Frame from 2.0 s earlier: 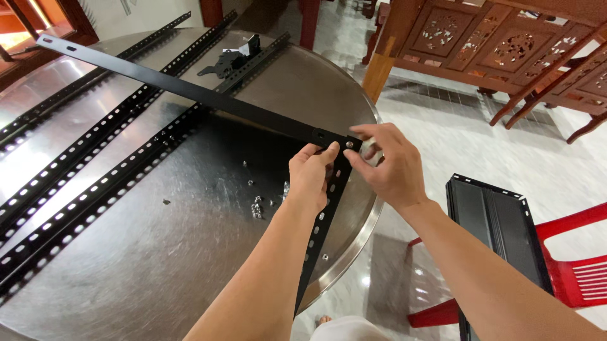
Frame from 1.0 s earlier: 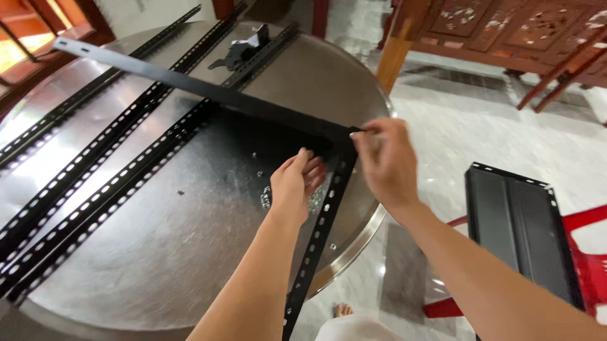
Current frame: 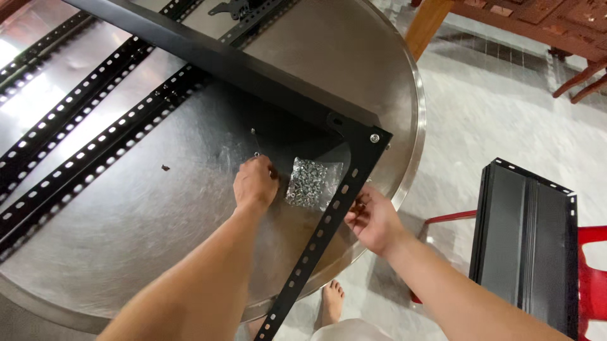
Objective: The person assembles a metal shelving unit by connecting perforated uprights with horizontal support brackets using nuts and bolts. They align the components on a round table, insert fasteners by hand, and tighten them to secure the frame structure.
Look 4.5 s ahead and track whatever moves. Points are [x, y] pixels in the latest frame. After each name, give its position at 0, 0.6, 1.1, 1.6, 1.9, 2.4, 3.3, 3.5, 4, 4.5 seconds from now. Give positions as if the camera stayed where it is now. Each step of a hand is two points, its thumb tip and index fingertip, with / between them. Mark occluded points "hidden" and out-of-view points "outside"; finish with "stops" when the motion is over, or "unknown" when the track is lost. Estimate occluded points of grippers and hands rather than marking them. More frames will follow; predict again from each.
left hand: [275, 172]/[272, 169] [322, 132]/[324, 129] [311, 131]/[323, 135] [322, 140]/[324, 137] [308, 144]/[318, 140] [314, 142]/[322, 144] [311, 138]/[317, 139] [309, 141]/[317, 144] [321, 140]/[320, 145] [325, 146]/[319, 149]
right hand: [361, 189]/[354, 192] [390, 113]/[389, 114] [328, 144]/[336, 141] [328, 143]/[340, 141] [329, 141]/[342, 139] [332, 140]/[341, 139] [331, 141]/[335, 141] [327, 142]/[334, 140] [411, 121]/[401, 106] [349, 117]/[346, 112]

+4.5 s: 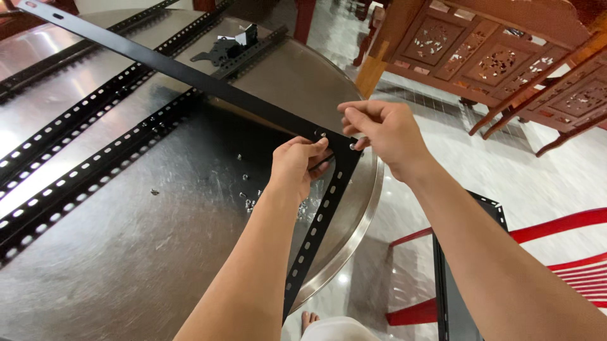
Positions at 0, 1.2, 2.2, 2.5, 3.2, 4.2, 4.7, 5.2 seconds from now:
right hand: [346, 111]/[341, 111] [323, 140]/[321, 134] [324, 143]/[334, 139] [331, 139]/[338, 141] [331, 140]/[342, 144] [324, 140]/[326, 128] [322, 142]/[335, 141] [322, 142]/[329, 137]

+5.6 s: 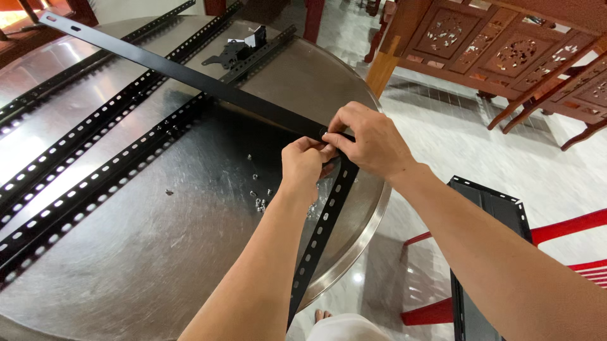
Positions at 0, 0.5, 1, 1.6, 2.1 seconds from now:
left hand: [331, 145]/[331, 145] [333, 146]/[331, 146] [333, 149]/[331, 150] [333, 149]/[331, 149] [315, 161]/[309, 151]
right hand: [327, 139]/[332, 129] [326, 137]/[338, 135] [326, 138]/[330, 132] [328, 139]/[333, 133] [366, 124]/[374, 115]

